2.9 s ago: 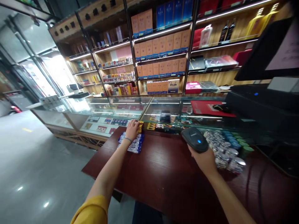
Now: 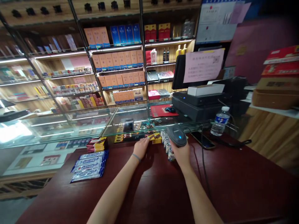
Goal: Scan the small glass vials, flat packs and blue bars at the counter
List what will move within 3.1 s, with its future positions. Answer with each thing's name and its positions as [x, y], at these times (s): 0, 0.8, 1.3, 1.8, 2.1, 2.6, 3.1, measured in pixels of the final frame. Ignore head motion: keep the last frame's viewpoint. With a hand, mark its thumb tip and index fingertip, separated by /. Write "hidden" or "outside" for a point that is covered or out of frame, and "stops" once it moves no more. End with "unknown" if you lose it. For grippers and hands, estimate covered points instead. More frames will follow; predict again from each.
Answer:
dark gray barcode scanner: [177, 135] [184, 134] [181, 134] [163, 139] [152, 142] [139, 152] [146, 149]
left hand: [148, 143]/[151, 140] [158, 144]/[158, 137] [153, 142]/[156, 137] [109, 144]/[111, 138] [97, 148]/[99, 139] [98, 148]/[102, 143] [102, 143]/[101, 142]
right hand: [169, 140]/[175, 134] [176, 137]/[182, 134] [174, 138]/[179, 136] unknown

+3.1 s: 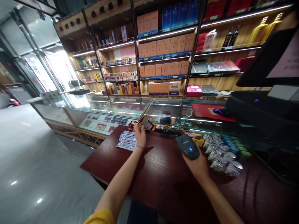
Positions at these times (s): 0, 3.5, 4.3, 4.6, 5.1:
dark gray barcode scanner: [187, 146] [213, 142] [179, 146] [181, 146] [180, 150]
yellow and red flat pack: [146, 126] [194, 134] stops
yellow and red flat pack: hidden [138, 124] [138, 124] [140, 124] [149, 131]
left hand: [143, 126]/[142, 125] [157, 133]/[159, 127] [136, 130]/[140, 125] [138, 128]/[140, 124] [147, 132]/[146, 130]
right hand: [182, 152]/[188, 144] [202, 145]/[207, 143] [177, 153]/[180, 146] [178, 153]/[182, 146] [180, 157]/[183, 150]

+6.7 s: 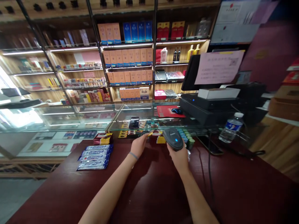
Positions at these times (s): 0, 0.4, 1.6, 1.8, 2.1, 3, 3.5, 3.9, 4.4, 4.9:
dark gray barcode scanner: [173, 138] [186, 137] [173, 138] [163, 140] [148, 144] [146, 149] [142, 153] [141, 156] [147, 149] [171, 138]
yellow and red flat pack: [149, 134] [160, 134] [155, 134] stops
yellow and red flat pack: [104, 136] [104, 136] [104, 136] [104, 136] [106, 136] [110, 134] [118, 140] [118, 140] [121, 139] [143, 131]
left hand: [145, 139]/[148, 135] [157, 140]/[162, 137] [137, 140]/[140, 134] [118, 141]/[122, 135] [103, 145]/[107, 138] [104, 139]/[105, 135] [116, 143]/[114, 141] [116, 143]/[113, 141] [122, 143]/[118, 141] [141, 136]/[140, 132]
right hand: [167, 143]/[173, 138] [177, 140]/[181, 138] [166, 142]/[170, 141] [157, 145]/[161, 141] [144, 151]/[148, 145] [142, 156]/[147, 149] [143, 161]/[146, 150] [142, 164]/[143, 157] [148, 158]/[150, 149] [167, 145]/[172, 137]

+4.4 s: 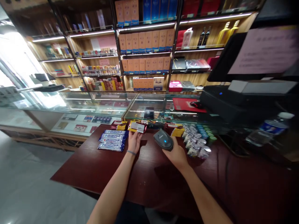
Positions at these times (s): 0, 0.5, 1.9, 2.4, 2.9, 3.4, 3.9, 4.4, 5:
dark gray barcode scanner: [164, 139] [192, 132] [212, 132] [185, 133] [160, 138] [156, 141] [162, 140] [157, 145] [158, 144]
yellow and red flat pack: [137, 127] [160, 122] [176, 126] stops
yellow and red flat pack: [120, 123] [120, 123] [120, 123] [120, 123] [122, 124] [122, 125] [132, 121] [137, 128] [137, 127]
left hand: [138, 131]/[134, 129] [158, 127]/[157, 123] [178, 133]/[179, 126] [140, 127]/[141, 123] [116, 130]/[121, 125] [119, 129]/[124, 125] [130, 123]/[128, 122] [136, 130]/[134, 129] [137, 130]/[134, 128]
right hand: [165, 148]/[167, 140] [187, 138]/[194, 132] [202, 136]/[209, 134] [179, 138]/[184, 132] [159, 145]/[162, 139] [155, 148]/[158, 141] [161, 146]/[164, 139] [159, 151]/[160, 141] [159, 151]/[161, 145]

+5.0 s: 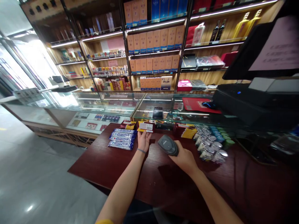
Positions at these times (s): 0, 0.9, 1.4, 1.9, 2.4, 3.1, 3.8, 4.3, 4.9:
dark gray barcode scanner: [168, 145] [225, 134] [235, 135] [232, 135] [188, 134] [167, 139] [174, 140] [166, 146] [167, 146]
yellow and red flat pack: [145, 127] [187, 127] stops
yellow and red flat pack: [129, 123] [129, 123] [129, 123] [129, 123] [129, 123] [131, 123] [136, 121] [139, 127] [141, 127]
left hand: [146, 130]/[143, 127] [185, 132]/[190, 128] [189, 132]/[195, 129] [187, 133]/[192, 126] [146, 129]/[147, 121] [126, 129]/[131, 122] [133, 123]/[133, 121] [137, 130]/[137, 127] [139, 129]/[138, 127]
right hand: [169, 152]/[171, 146] [218, 137]/[224, 134] [223, 137]/[228, 134] [220, 137]/[225, 135] [183, 140]/[188, 133] [165, 147]/[168, 142] [171, 147]/[175, 139] [167, 153]/[168, 142] [168, 153]/[169, 146]

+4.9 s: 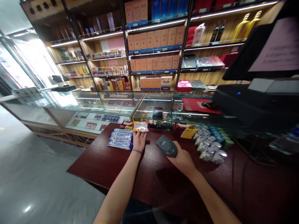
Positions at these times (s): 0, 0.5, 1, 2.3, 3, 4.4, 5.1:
dark gray barcode scanner: [167, 146] [185, 138] [229, 136] [209, 134] [170, 141] [175, 142] [169, 148]
yellow and red flat pack: [141, 127] [153, 123] [190, 123] [188, 127] stops
blue and white wrapped bar: hidden hidden hidden hidden [124, 135] [146, 131] [148, 133]
left hand: [139, 129]/[137, 127] [151, 126]/[148, 124] [183, 127]/[187, 125] [167, 131]/[169, 122] [123, 138]/[124, 133] [141, 129]/[140, 129] [148, 132]/[147, 130]
right hand: [167, 153]/[168, 146] [183, 145]/[186, 137] [217, 138]/[220, 135] [197, 137]/[201, 132] [167, 148]/[170, 142] [174, 150]/[177, 143] [170, 155]/[172, 149]

